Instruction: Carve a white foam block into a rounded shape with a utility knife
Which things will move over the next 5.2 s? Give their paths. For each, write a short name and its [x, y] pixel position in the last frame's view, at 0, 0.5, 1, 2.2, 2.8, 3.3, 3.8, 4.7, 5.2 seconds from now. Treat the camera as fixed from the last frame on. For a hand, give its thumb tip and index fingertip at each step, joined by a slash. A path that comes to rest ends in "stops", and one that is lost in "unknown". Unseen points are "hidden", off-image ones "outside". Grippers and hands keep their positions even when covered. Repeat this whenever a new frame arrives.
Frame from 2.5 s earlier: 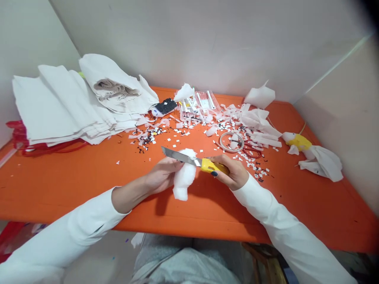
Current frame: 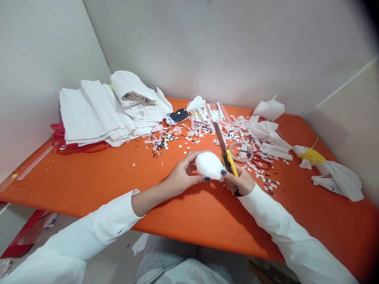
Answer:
white foam piece: [210, 165] [199, 167] [197, 171] [196, 178] [196, 178] [194, 176] [194, 183] [203, 178] [204, 183]
yellow utility knife: [228, 155] [229, 160] [225, 173] [223, 176] [224, 177] [224, 177] [218, 183] [235, 156] [236, 157]
left hand: [211, 179]/[208, 155] [201, 164]/[200, 161] [202, 167]/[204, 164] [204, 172]/[200, 172] [204, 178]/[202, 175] [202, 175]/[198, 177] [202, 186]/[197, 183] [212, 179]/[205, 175] [211, 185]/[207, 180]
right hand: [221, 171]/[219, 168] [233, 168]/[225, 162] [228, 181]/[223, 171] [226, 183]/[221, 174] [228, 185]/[222, 175] [228, 186]/[222, 175] [226, 192]/[219, 179] [219, 175]/[223, 161] [220, 174]/[225, 165]

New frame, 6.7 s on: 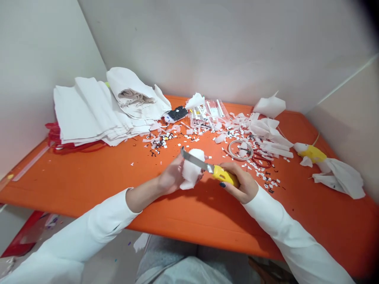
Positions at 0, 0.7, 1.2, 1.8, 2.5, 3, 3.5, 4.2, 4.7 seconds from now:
white foam piece: [192, 167] [193, 174] [194, 175] [192, 174] [192, 176] [191, 177] [202, 177] [206, 180] [203, 173]
yellow utility knife: [217, 171] [212, 178] [210, 176] [214, 175] [214, 174] [210, 176] [236, 154] [244, 152] [279, 135]
left hand: [191, 155]/[204, 161] [196, 165]/[203, 172] [193, 165]/[200, 176] [193, 163]/[198, 175] [194, 165]/[202, 169] [198, 169]/[201, 171] [208, 186]/[203, 169] [212, 191]/[206, 176] [200, 160]/[213, 169]
right hand: [220, 183]/[219, 170] [218, 188]/[214, 172] [217, 185]/[213, 170] [218, 184]/[214, 170] [219, 183]/[215, 169] [218, 189]/[213, 174] [217, 177]/[225, 159] [227, 167]/[233, 159] [264, 149]/[274, 143]

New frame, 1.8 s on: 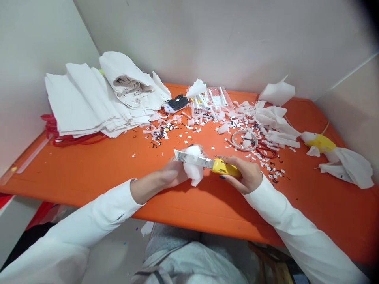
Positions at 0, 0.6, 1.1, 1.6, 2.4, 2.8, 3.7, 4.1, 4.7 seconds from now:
white foam piece: [194, 164] [194, 166] [194, 168] [204, 168] [208, 170] [205, 163] [213, 153] [214, 153] [210, 152]
yellow utility knife: [217, 165] [217, 164] [212, 167] [241, 143] [249, 141] [286, 124] [238, 138] stops
left hand: [195, 153]/[200, 165] [196, 155]/[205, 159] [201, 159]/[203, 161] [211, 176]/[205, 160] [214, 182]/[208, 166] [202, 150]/[216, 159] [209, 163]/[204, 137] [207, 153]/[208, 145] [209, 159]/[205, 139]
right hand: [221, 174]/[217, 160] [222, 173]/[218, 159] [221, 179]/[216, 165] [220, 167]/[228, 149] [230, 156]/[237, 149] [269, 138]/[279, 132] [227, 154]/[229, 144] stops

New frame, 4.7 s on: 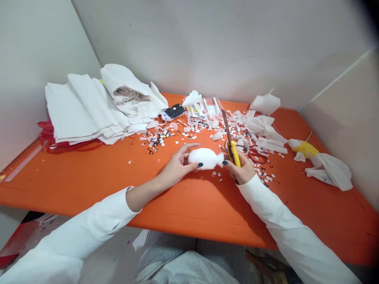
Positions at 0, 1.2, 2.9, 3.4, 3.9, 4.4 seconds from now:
white foam piece: [204, 159] hidden [193, 161] [193, 164] [191, 163] [195, 167]
yellow utility knife: [232, 145] [217, 168] [216, 169] [213, 167] [218, 166] [216, 164]
right hand: [222, 161]/[223, 150] [223, 175]/[219, 164] [222, 178]/[217, 165] [220, 176]/[215, 163] stops

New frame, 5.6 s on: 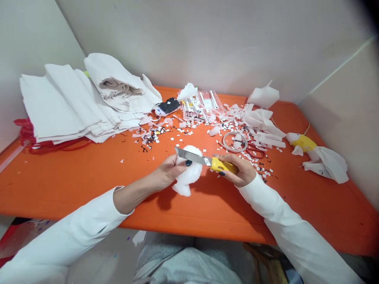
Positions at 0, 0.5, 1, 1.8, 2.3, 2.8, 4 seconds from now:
white foam piece: [189, 168] [189, 172] [190, 177] [196, 173] [198, 176] [195, 164] [201, 168]
yellow utility knife: [214, 164] [212, 164] [218, 169] [226, 144] [224, 147] [277, 127] [227, 145]
left hand: [195, 169]/[191, 173] [195, 172]/[189, 177] [197, 174]/[194, 182] [202, 173]/[199, 168] [202, 178]/[204, 172] [198, 163]/[196, 157] [204, 175]/[196, 162]
right hand: [218, 172]/[215, 162] [218, 174]/[214, 163] [220, 177]/[214, 165] [213, 163]/[215, 151] [214, 163]/[216, 155] [272, 140]/[278, 136] [215, 160]/[220, 154]

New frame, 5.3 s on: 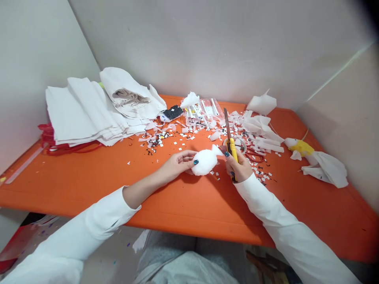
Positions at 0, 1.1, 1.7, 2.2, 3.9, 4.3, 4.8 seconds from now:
white foam piece: [205, 162] [189, 162] [191, 165] [192, 164] [193, 162] [197, 168] [198, 171]
yellow utility knife: [231, 143] [212, 167] [213, 168] [216, 166] [237, 150] [217, 156] [217, 156]
left hand: [199, 162]/[200, 156] [188, 154]/[200, 161] [194, 160]/[199, 165] [193, 159]/[198, 163] [196, 159]/[196, 159] [202, 169]/[195, 166] [200, 173]/[196, 168]
right hand: [224, 153]/[222, 148] [215, 176]/[211, 165] [217, 175]/[213, 163] [221, 174]/[214, 163] [232, 160]/[226, 154] [209, 169]/[213, 162] [211, 167]/[215, 163]

